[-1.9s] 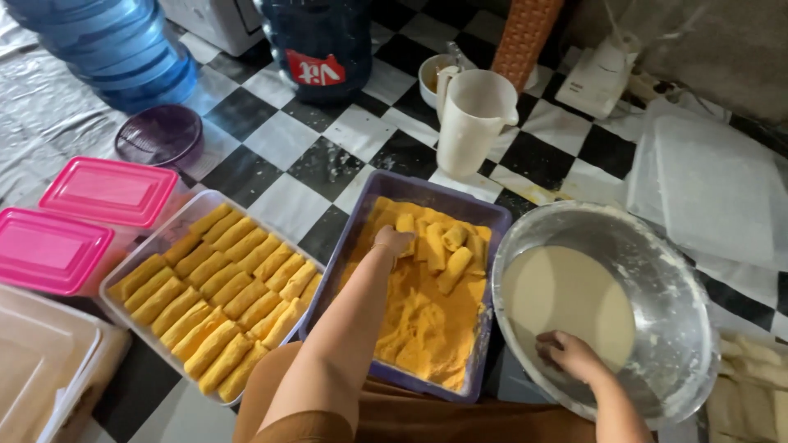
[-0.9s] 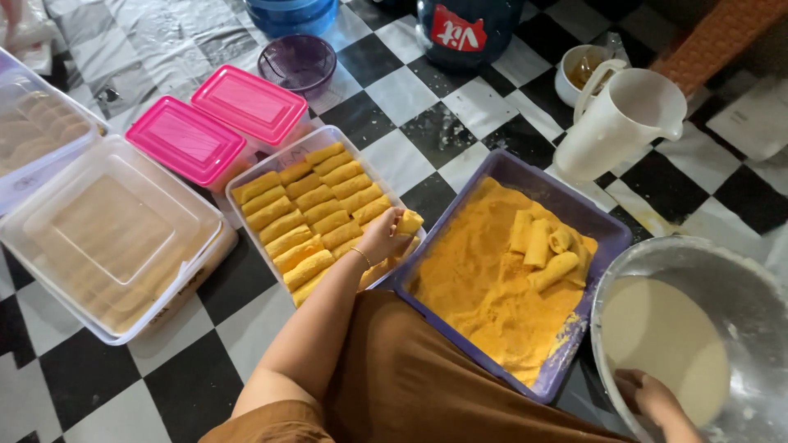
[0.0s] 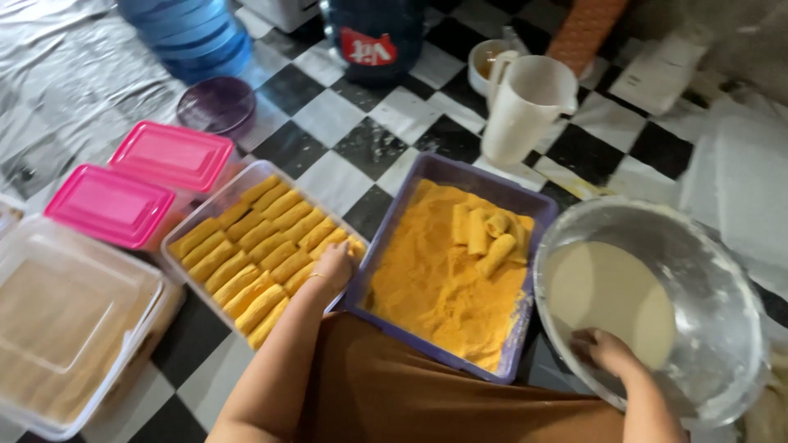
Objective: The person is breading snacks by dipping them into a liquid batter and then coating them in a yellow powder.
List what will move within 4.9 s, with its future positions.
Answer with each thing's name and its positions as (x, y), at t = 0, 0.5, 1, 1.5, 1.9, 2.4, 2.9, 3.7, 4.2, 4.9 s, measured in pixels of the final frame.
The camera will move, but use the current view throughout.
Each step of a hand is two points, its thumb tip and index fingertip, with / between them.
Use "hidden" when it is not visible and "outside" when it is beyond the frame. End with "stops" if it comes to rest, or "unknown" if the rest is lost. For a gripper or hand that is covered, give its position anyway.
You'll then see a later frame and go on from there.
yellow crumb-coated roll: (461, 224) (456, 220) (438, 225) (347, 225) (316, 272) hidden hidden hidden hidden hidden
yellow crumb-coated roll: (477, 231) (477, 231) (477, 231) (477, 231) (477, 231) (477, 231) (464, 223) (307, 233) (252, 282) hidden
left hand: (352, 256)/(352, 251) (459, 217)/(453, 222) (440, 230)/(436, 216) (351, 242)/(346, 219) (316, 281)/(315, 259) (336, 263)/(331, 252) (472, 230)/(454, 224) (309, 249)/(305, 231) (250, 294)/(248, 286) (505, 263)/(484, 244)

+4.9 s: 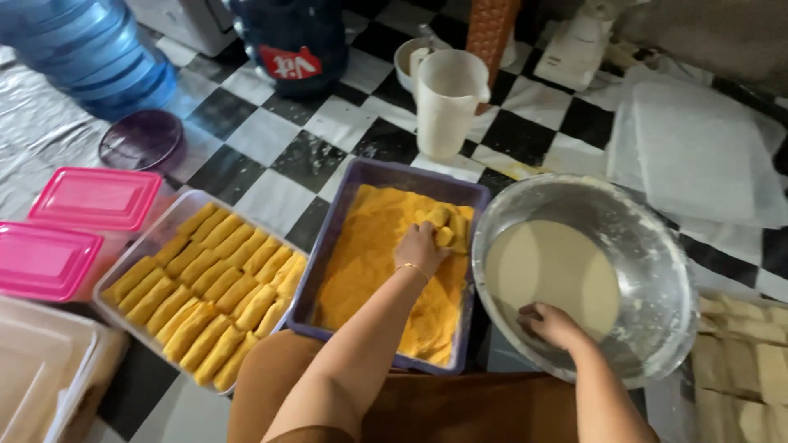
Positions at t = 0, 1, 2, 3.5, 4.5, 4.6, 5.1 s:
yellow crumb-coated roll: (442, 237) (256, 267) hidden hidden hidden hidden hidden
yellow crumb-coated roll: (438, 217) (438, 217) (446, 215) (286, 262) hidden hidden hidden
yellow crumb-coated roll: (429, 225) (429, 225) (429, 225) (429, 225) (428, 231) (424, 240) (294, 232)
left hand: (452, 251)/(430, 236) (258, 282)/(253, 269) (442, 207)/(434, 207) (284, 270)/(286, 258) (435, 247)/(427, 225) (430, 254)/(424, 233) (291, 247)/(288, 225)

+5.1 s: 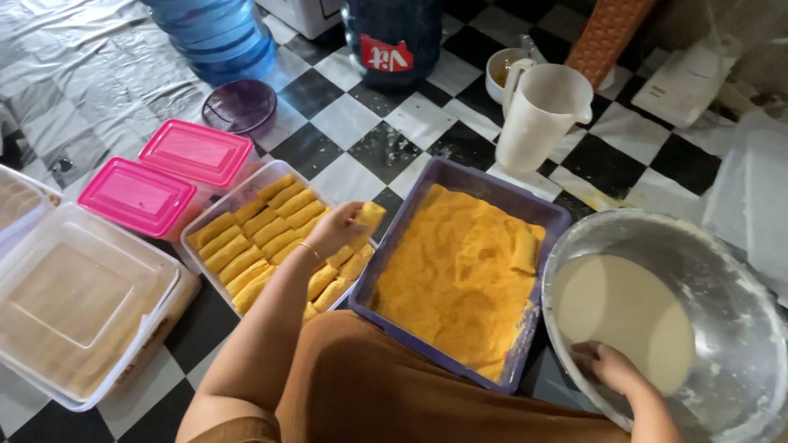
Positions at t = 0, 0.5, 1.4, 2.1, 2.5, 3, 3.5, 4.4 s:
yellow crumb-coated roll: (368, 218) (345, 231) hidden hidden hidden hidden hidden hidden
yellow crumb-coated roll: (524, 251) (524, 251) (521, 249) (318, 219) (306, 245) hidden hidden hidden
rolled snack: hidden hidden hidden hidden hidden hidden outside (665, 336)
left hand: (366, 231)/(366, 209) (340, 236)/(342, 227) (515, 261)/(515, 239) (316, 235)/(318, 212) (281, 232)/(293, 228) (392, 238)/(382, 216) (470, 286)/(473, 265) (483, 322)/(474, 315)
right hand: (575, 357)/(574, 354) (580, 357)/(582, 354) (582, 353)/(574, 342) (577, 356)/(576, 355) (576, 354)/(577, 352) (598, 336)/(608, 323) outside (662, 339)/(670, 339)

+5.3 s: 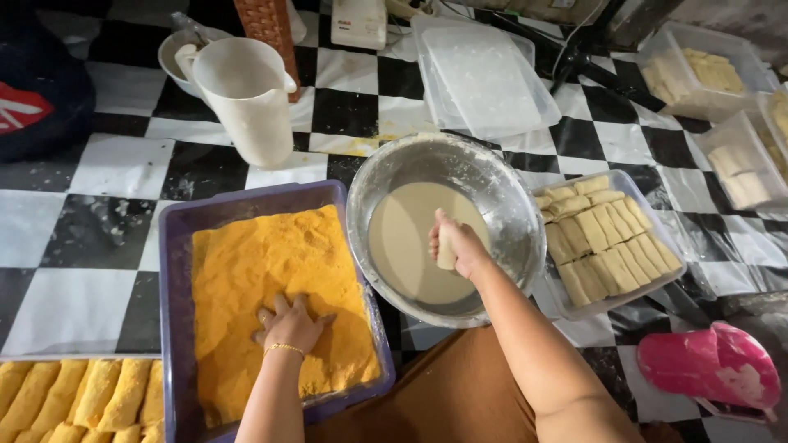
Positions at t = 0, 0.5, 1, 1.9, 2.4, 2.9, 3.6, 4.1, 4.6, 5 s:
rolled snack: (446, 247) (351, 307) (351, 307) (342, 305) (326, 258) (327, 226) stops
rolled snack: (574, 284) (574, 284) (597, 272) (511, 211) (450, 233) (453, 231) (343, 299) (336, 304) (338, 299) (326, 285)
rolled snack: hidden hidden hidden hidden (565, 239) (565, 239) (565, 239) (580, 237) (590, 223) (467, 228)
left hand: (328, 318)/(304, 300) (321, 300)/(325, 291) (321, 289)/(306, 289) (354, 322)/(346, 299) (317, 269)/(302, 255) (321, 308)/(296, 301) (343, 313)/(336, 292) (298, 280)/(295, 279) (332, 320)/(330, 291) (321, 284)/(311, 278)
right hand: (433, 213)/(428, 225) (367, 286)/(363, 284) (587, 265)/(593, 265) (512, 204)/(521, 200) (446, 223)/(448, 218) (443, 213)/(437, 223) (478, 202)/(474, 198) (575, 241)/(576, 237) (592, 220)/(594, 214) (466, 232)/(472, 225)

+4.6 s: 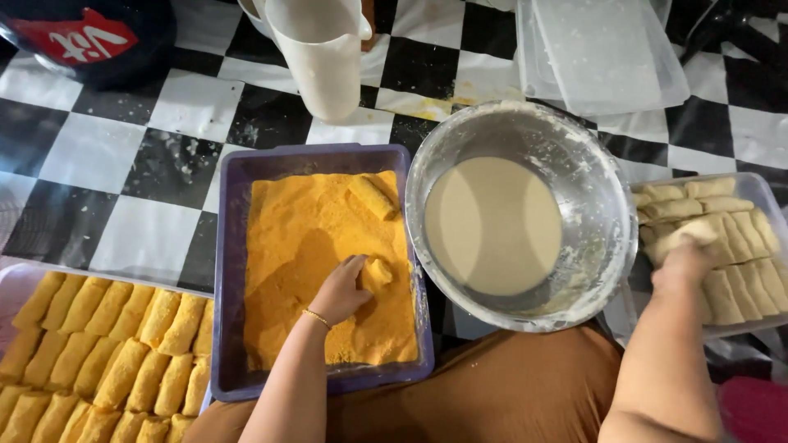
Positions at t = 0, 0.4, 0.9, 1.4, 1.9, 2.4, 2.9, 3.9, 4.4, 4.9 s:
rolled snack: (376, 274) (366, 259) (362, 214) stops
rolled snack: (683, 239) (528, 221) (522, 220) (526, 203) (380, 293) (358, 279) (359, 285) (352, 203) stops
rolled snack: hidden hidden hidden hidden hidden (698, 239) (686, 214) (510, 223) (364, 292) (325, 207)
left hand: (366, 295)/(369, 265) (360, 258)/(353, 249) (358, 245)/(351, 237) (361, 272)/(335, 256) (379, 282)/(380, 274) (340, 255)/(312, 256) (358, 270)/(352, 272) (349, 275)/(321, 266) (335, 269)/(339, 276) (346, 259)/(326, 260)
right hand: (687, 236)/(692, 229) (525, 226)/(535, 218) (514, 205)/(509, 203) (506, 203)/(513, 178) (444, 242)/(432, 240) (695, 247)/(708, 237) (683, 212)/(692, 208) (520, 212)/(514, 218) (403, 289)/(391, 278) (711, 264)/(710, 258)

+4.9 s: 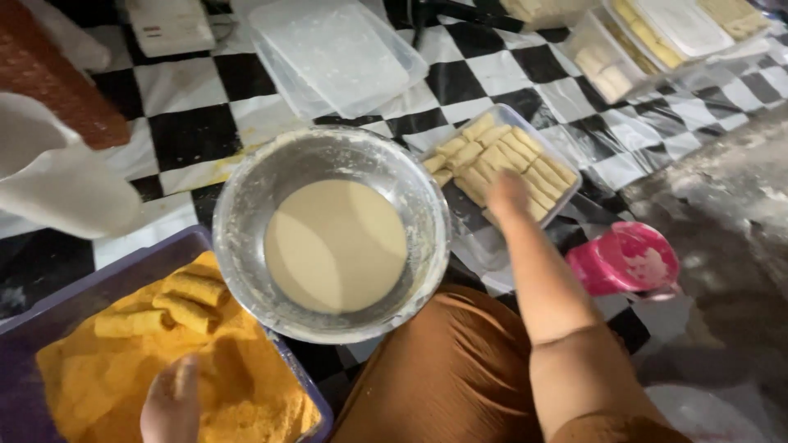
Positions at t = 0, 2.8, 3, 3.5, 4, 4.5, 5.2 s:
rolled snack: (497, 209) (221, 394) (221, 394) (239, 370) (236, 385) (113, 361) (136, 372)
rolled snack: hidden hidden (524, 211) (512, 175) (360, 225) (334, 222) (229, 385)
left hand: (195, 365)/(177, 379) (193, 376)/(196, 387) (167, 393)/(157, 404) (238, 402)/(220, 396) (253, 385)/(227, 378) (165, 361)/(145, 360) (215, 355)/(231, 368)
right hand: (491, 183)/(490, 179) (499, 172)/(500, 163) (514, 207)/(531, 201) (513, 167)/(513, 164) (361, 230)/(359, 215) (329, 214)/(319, 220) (235, 363)/(227, 360)

